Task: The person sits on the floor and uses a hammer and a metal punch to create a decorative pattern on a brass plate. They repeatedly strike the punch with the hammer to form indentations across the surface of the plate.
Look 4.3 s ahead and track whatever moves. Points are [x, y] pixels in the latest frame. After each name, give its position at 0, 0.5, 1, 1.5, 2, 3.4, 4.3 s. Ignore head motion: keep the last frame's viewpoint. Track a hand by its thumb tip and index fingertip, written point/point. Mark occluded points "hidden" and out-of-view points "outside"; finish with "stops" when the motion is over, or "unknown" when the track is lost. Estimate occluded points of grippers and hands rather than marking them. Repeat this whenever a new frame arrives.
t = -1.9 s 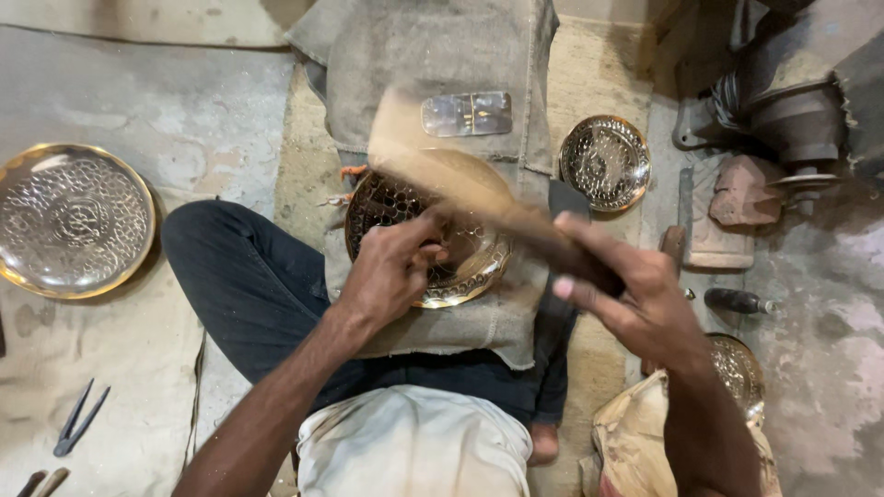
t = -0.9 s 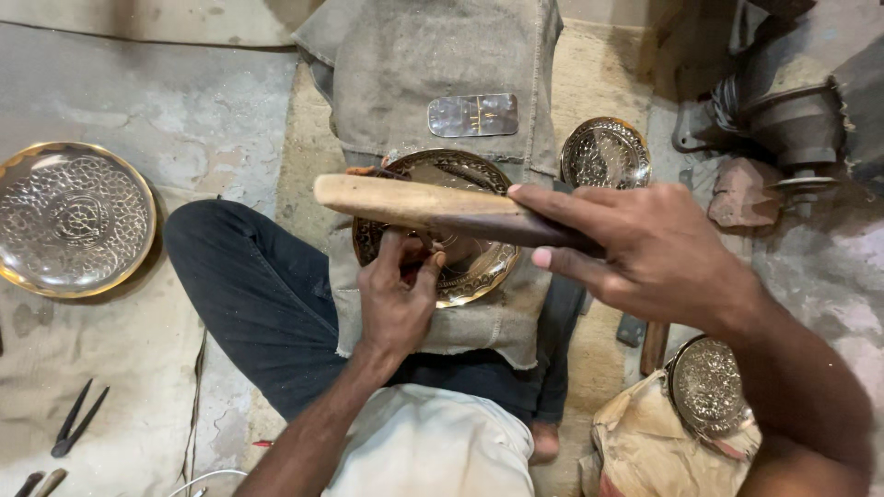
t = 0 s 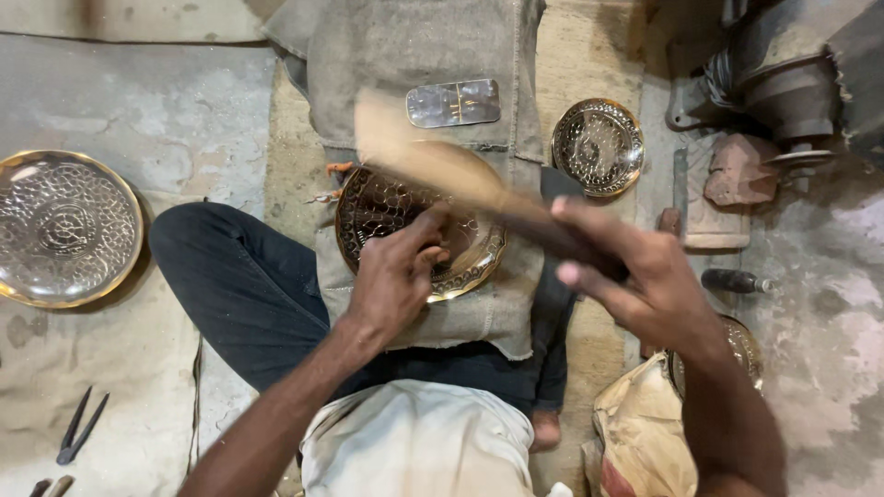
wooden bat-shaped mallet: [486, 196] [583, 258] [649, 231] [493, 179] [444, 152] [546, 193] [558, 295]
small metal punch: [447, 229] [490, 261] [437, 212] [437, 228] [417, 237] [460, 228] [491, 287]
left hand: [429, 249]/[450, 202] [450, 270]/[512, 252] [438, 244]/[440, 192] [434, 248]/[443, 208] [427, 255]/[410, 209] [435, 259]/[465, 211] [460, 286]/[517, 277]
right hand: [568, 275]/[573, 207] [565, 342]/[604, 303] [575, 311]/[642, 270] [575, 198]/[559, 161] [540, 176]/[511, 131] [578, 228]/[582, 194] [565, 294]/[574, 286]

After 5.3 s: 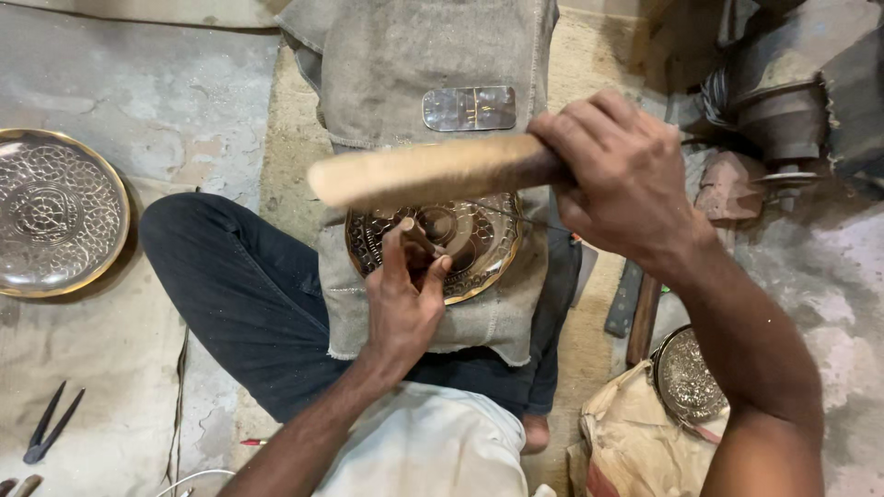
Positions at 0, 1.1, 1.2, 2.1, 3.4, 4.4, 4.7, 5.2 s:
wooden bat-shaped mallet: [445, 170] [616, 146] [611, 195] [552, 196] [553, 245] [574, 288] [603, 222] [486, 182]
small metal punch: [421, 242] [485, 222] [507, 241] [469, 229] [487, 251] [505, 268] [489, 233] [443, 224]
left hand: [445, 257]/[418, 227] [467, 242]/[513, 199] [473, 247]/[531, 232] [444, 245]/[487, 209] [452, 251]/[520, 244] [464, 256]/[510, 267] [440, 251]/[508, 229] [434, 243]/[445, 202]
right hand: [546, 156]/[538, 130] [588, 224]/[620, 201] [577, 255]/[604, 237] [584, 237]/[611, 197] [587, 264]/[595, 258] [561, 281]/[569, 272] [570, 255]/[584, 225] [588, 212]/[562, 179]

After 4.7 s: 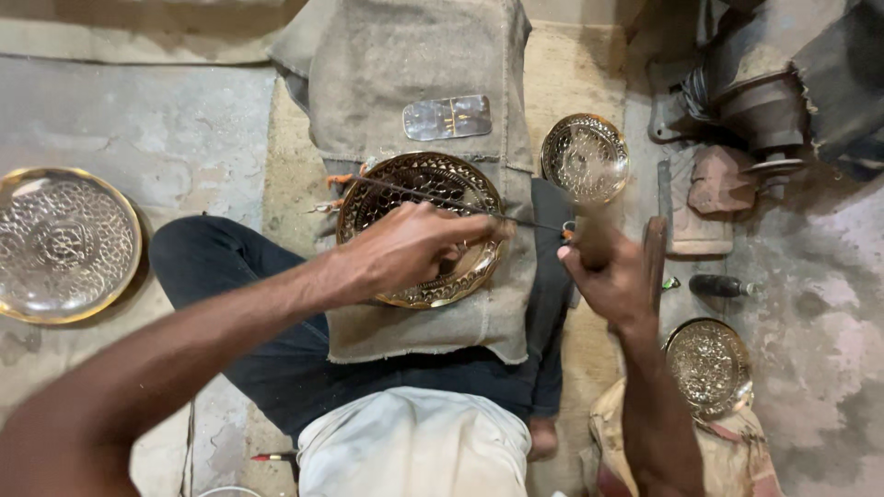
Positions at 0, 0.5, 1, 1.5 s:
wooden bat-shaped mallet: [594, 221] [475, 189] [412, 186] [464, 159]
small metal punch: [481, 236] [436, 231] [412, 243] [434, 231]
left hand: [434, 257]/[498, 231] [429, 250]/[436, 209] [423, 255]/[411, 223] [436, 245]/[437, 206]
right hand: [565, 255]/[576, 225] [576, 211]/[548, 180] [527, 195]/[517, 170] [536, 197]/[564, 165]

